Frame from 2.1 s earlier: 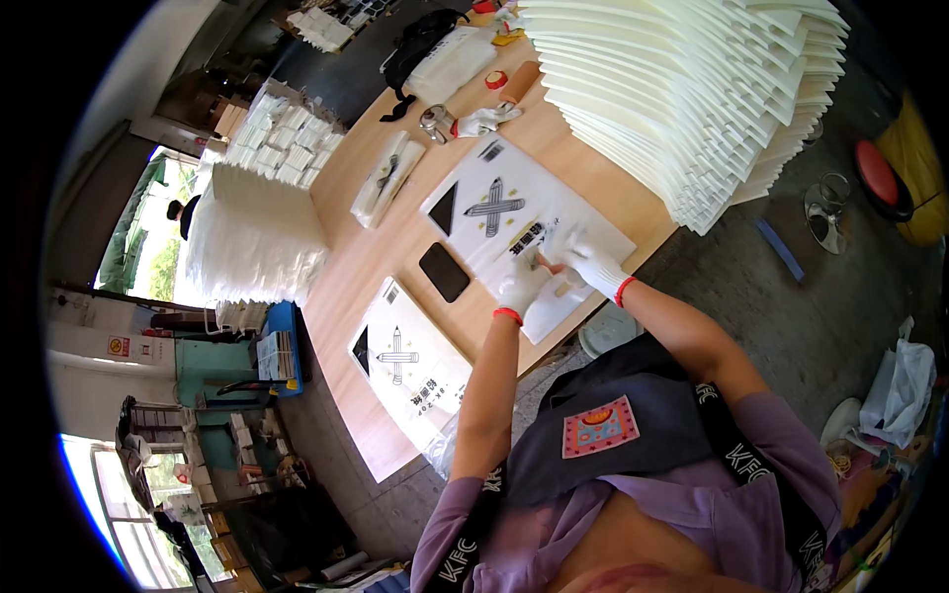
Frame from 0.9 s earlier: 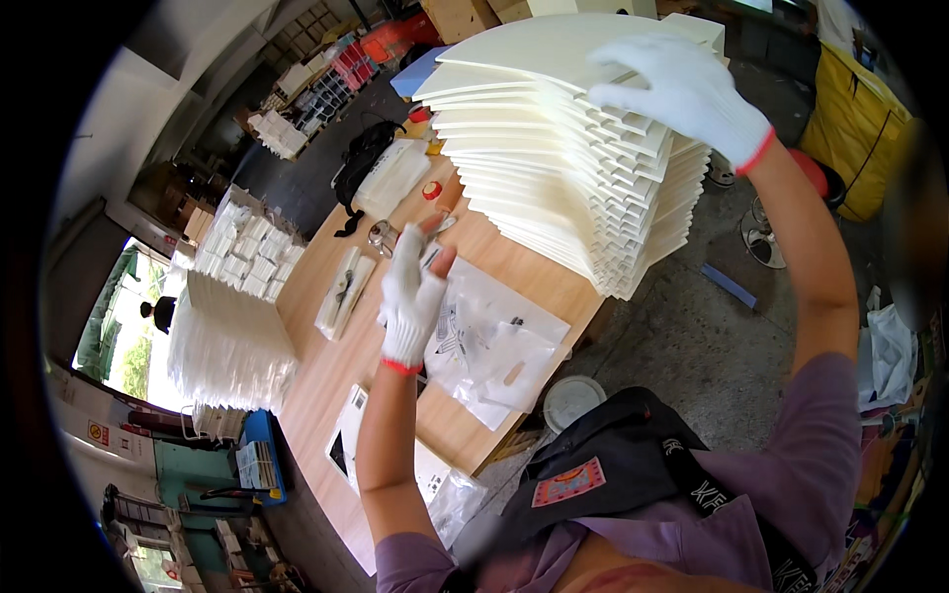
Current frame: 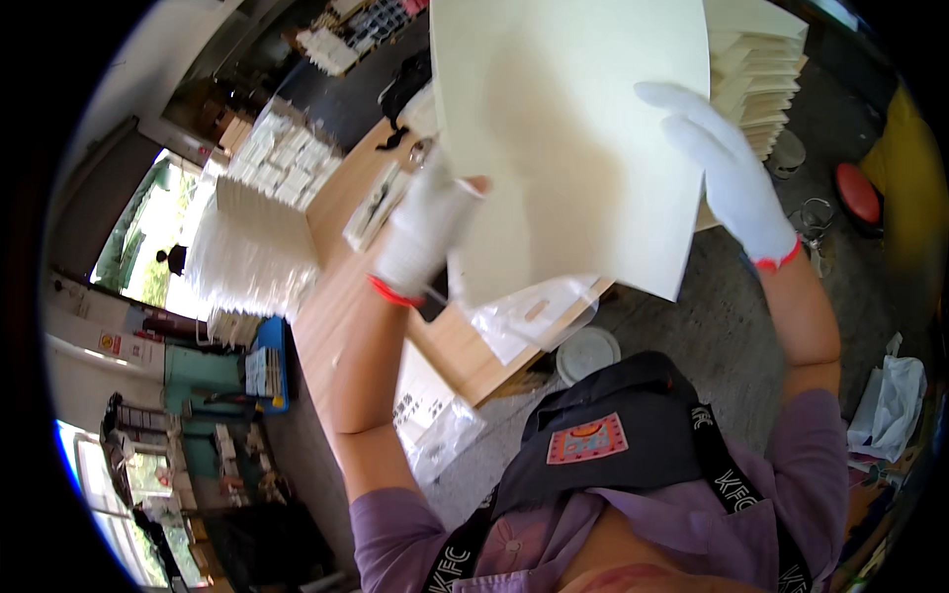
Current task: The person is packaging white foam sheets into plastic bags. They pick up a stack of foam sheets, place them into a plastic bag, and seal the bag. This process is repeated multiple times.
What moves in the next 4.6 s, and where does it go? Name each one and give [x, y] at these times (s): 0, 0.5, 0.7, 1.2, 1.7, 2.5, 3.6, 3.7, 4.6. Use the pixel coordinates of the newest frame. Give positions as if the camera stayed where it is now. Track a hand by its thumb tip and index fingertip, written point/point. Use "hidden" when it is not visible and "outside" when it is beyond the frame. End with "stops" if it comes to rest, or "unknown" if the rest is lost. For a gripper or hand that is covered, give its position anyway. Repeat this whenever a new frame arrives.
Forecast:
clear plastic bag with pencil print: [512, 311] [475, 281] [476, 279] [480, 278] [458, 279] [503, 326] [378, 399] [374, 383] [373, 377]
bundle of white sheets: [571, 148] [544, 268] [562, 308] [471, 306] [450, 318] [469, 310] [365, 389] [363, 375] [373, 376]
clear plastic bag with pencil print: hidden [496, 241] [496, 241] [496, 241] [496, 241] [496, 241] [496, 241] [496, 241] [495, 262]
left hand: [498, 178]/[487, 153] [513, 314]/[486, 285] [510, 290]/[504, 264] [574, 340]/[580, 329] [541, 320]/[541, 311] [531, 444]/[526, 447] [407, 466]/[392, 465] [415, 457]/[394, 448] [522, 294]/[525, 290]
right hand: [670, 139]/[644, 101] [661, 325]/[668, 312] [658, 337]/[668, 330] [567, 303]/[556, 292] [551, 308]/[547, 277] [640, 394]/[646, 394] [446, 401]/[457, 403] [452, 402]/[457, 404] [542, 297]/[543, 306]

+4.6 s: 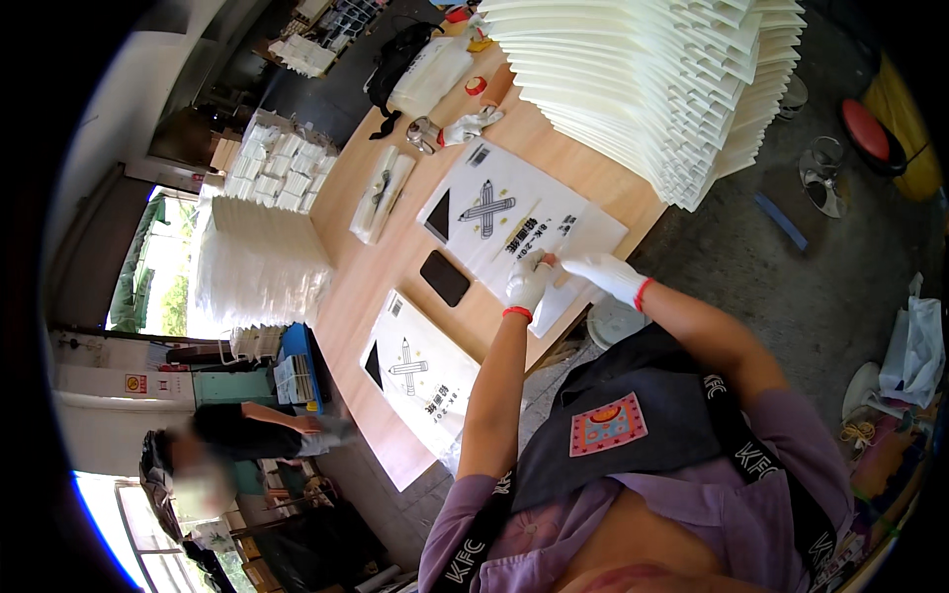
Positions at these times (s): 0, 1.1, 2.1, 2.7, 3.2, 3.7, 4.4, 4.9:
clear plastic bag with pencil print: [516, 233] [504, 228] [544, 254] [544, 254] [485, 258] [511, 266] [504, 257] [546, 292]
bundle of white sheets: hidden hidden outside [556, 109] [566, 255] [569, 266] [517, 266] [531, 295]
left hand: [547, 261]/[548, 257] [517, 216]/[514, 202] outside [563, 207]/[512, 142] [511, 258]/[489, 231] [604, 334]/[611, 313] [572, 296]/[572, 285] [555, 390]/[553, 402]
right hand: [568, 263]/[570, 272] [517, 253]/[518, 246] [627, 3]/outside [623, 157]/[604, 118] [679, 293]/[679, 269] [628, 269]/[622, 267] [605, 312]/[594, 293] [665, 324]/[678, 320]

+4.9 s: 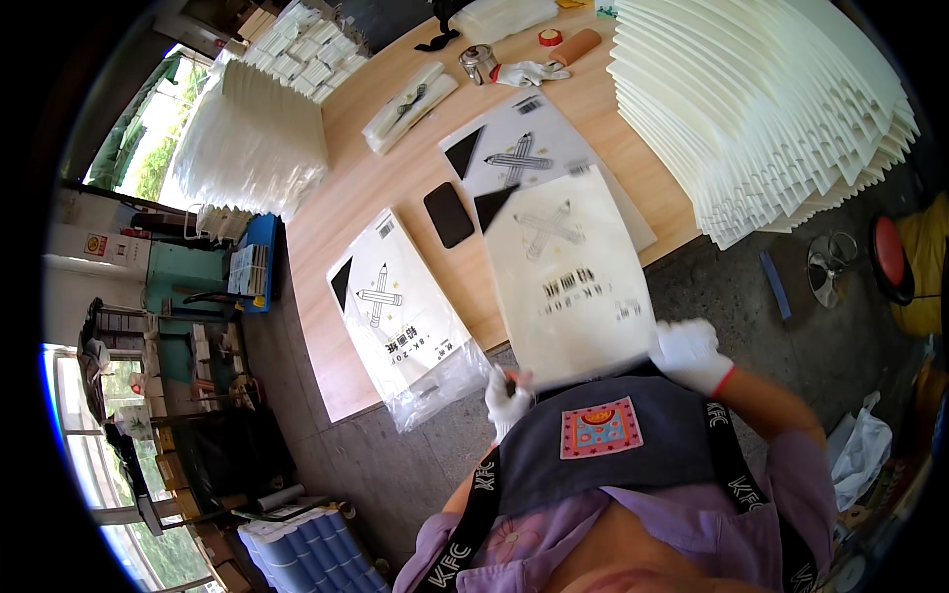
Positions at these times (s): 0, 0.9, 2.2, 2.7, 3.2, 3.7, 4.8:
clear plastic bag with pencil print: [566, 274] [496, 270] [390, 320] stops
bundle of white sheets: [566, 277] [492, 260] [387, 312] stops
clear plastic bag with pencil print: [534, 163] [534, 163] [543, 199] [542, 204] [548, 205] stops
bundle of white sheets: hidden hidden hidden hidden outside outside [700, 197]
left hand: [528, 370]/[521, 381] [472, 359]/[478, 348] [566, 244]/[568, 241] [525, 175]/[531, 158] [549, 212]/[535, 173] [706, 78]/[695, 65] [655, 313]/[651, 245]
right hand: [657, 342]/[669, 343] [575, 319]/[564, 318] [585, 290]/[578, 296] [590, 236]/[590, 242] [588, 248]/[580, 234] [876, 92]/[868, 68] [715, 269]/[714, 247]

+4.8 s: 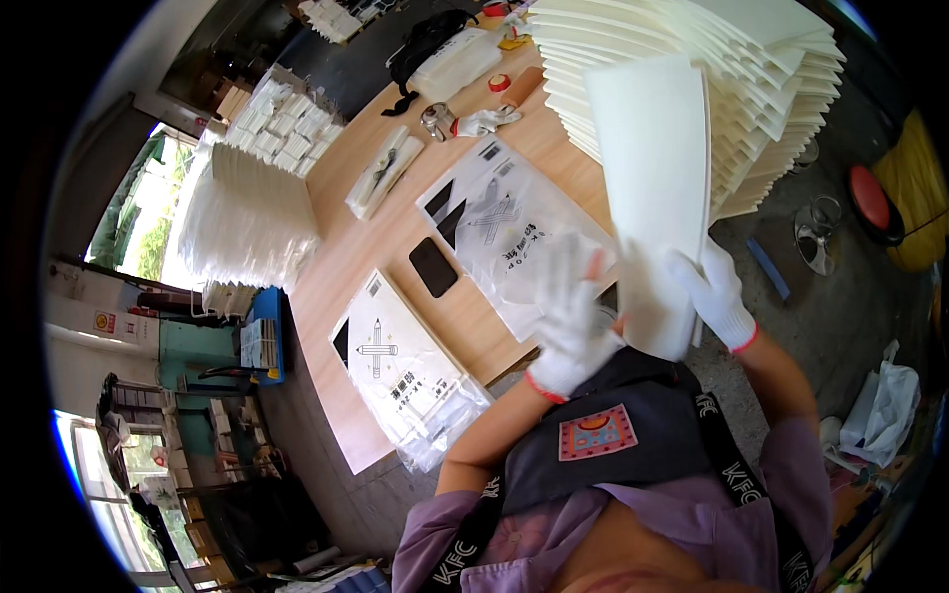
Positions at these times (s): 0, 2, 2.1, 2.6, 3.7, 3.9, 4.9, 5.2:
clear plastic bag with pencil print: [516, 245] [533, 263] [534, 260] [543, 295] [531, 268] [540, 288] stops
bundle of white sheets: [652, 200] [559, 287] [561, 288] [551, 305] [538, 272] [548, 292] stops
left hand: [625, 316]/[600, 253] [578, 338]/[576, 333] [572, 338]/[570, 333] [509, 388]/[512, 400] [524, 369]/[513, 355] [537, 392]/[537, 380] [502, 369]/[497, 380] [502, 367]/[498, 378]
right hand: [670, 262]/[668, 242] [605, 282]/[610, 265] [609, 278]/[615, 266] [634, 343]/[644, 339] [544, 216]/[555, 201] [532, 194]/[534, 200] [531, 255]/[522, 230] [598, 341]/[585, 302]

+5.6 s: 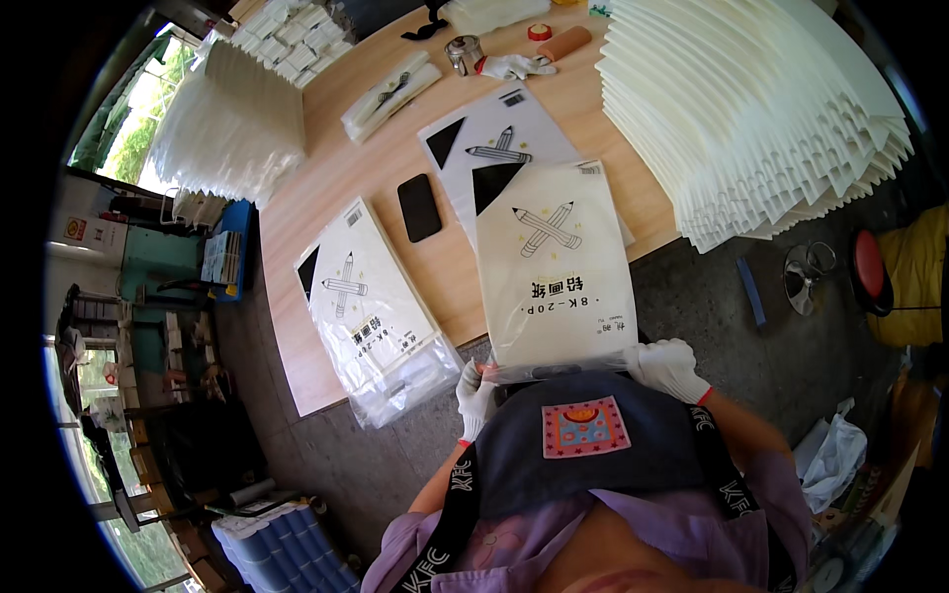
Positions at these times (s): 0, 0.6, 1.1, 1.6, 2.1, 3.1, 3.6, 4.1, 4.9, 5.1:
clear plastic bag with pencil print: [555, 270] [535, 247] [518, 256] [510, 256] [520, 255] [328, 326] [349, 316] [357, 336] stops
bundle of white sheets: [555, 264] [534, 236] [514, 243] [507, 244] [516, 245] [326, 310] [349, 306] [354, 322] stops
clear plastic bag with pencil print: [507, 144] [507, 144] [507, 144] [507, 144] [507, 144] [507, 144] [507, 144] [526, 196] [531, 197] [521, 197]
left hand: [490, 364]/[491, 370] [500, 344]/[491, 350] [483, 386]/[478, 389] [551, 336]/[559, 330] [590, 379]/[584, 377] [325, 392]/[333, 396] [381, 356]/[354, 340] [555, 254]/[549, 248] [478, 166]/[483, 165] [514, 176]/[517, 165]
right hand: [634, 359]/[644, 361] [640, 350]/[646, 352] [590, 283]/[583, 288] [568, 294]/[581, 306] [601, 275]/[596, 282] [428, 315]/[432, 318] [506, 358]/[505, 357] [584, 333]/[579, 332] [574, 247]/[590, 255] [552, 228]/[560, 239]

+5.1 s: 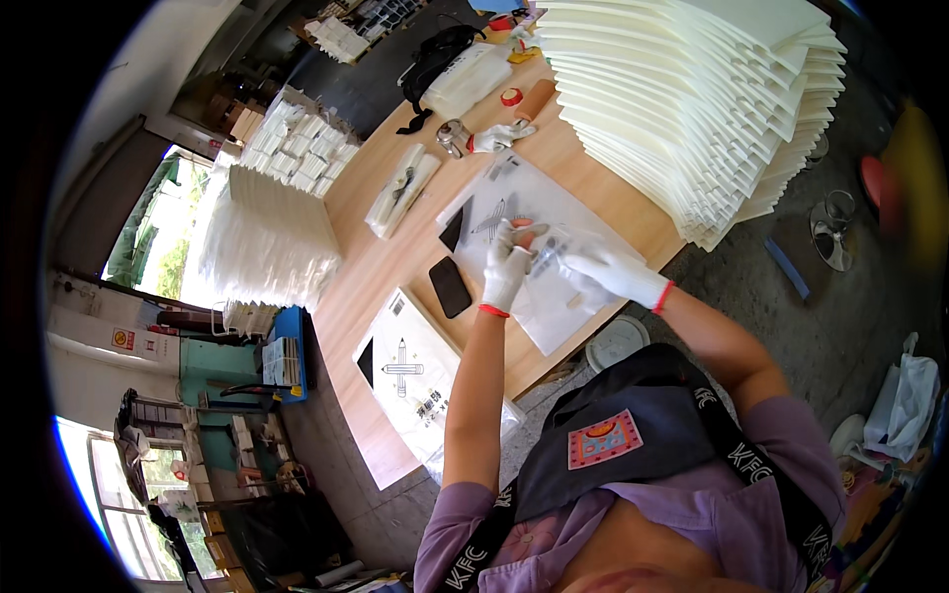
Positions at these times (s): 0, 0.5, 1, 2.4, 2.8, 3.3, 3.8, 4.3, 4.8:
clear plastic bag with pencil print: [531, 252] [536, 253] [560, 265] [505, 273] [534, 265] [519, 227] [522, 245] [549, 267] [580, 319]
bundle of white sheets: hidden outside outside [609, 309] [609, 294] [586, 269] [564, 260] [581, 307] [577, 312]
left hand: [524, 236]/[524, 226] [524, 257]/[499, 223] [607, 108]/[605, 90] [512, 263]/[505, 240] [597, 355]/[610, 342] [566, 315]/[579, 299] [605, 291]/[620, 270] [541, 352]/[536, 353] [569, 423]/[558, 432]
right hand: [569, 272]/[581, 279] [580, 285]/[573, 270] [768, 35]/[754, 24] [670, 330]/[679, 317] [616, 280]/[614, 283] [599, 249]/[590, 249] [578, 286]/[571, 269] [637, 285]/[647, 279] [682, 382]/[690, 378]

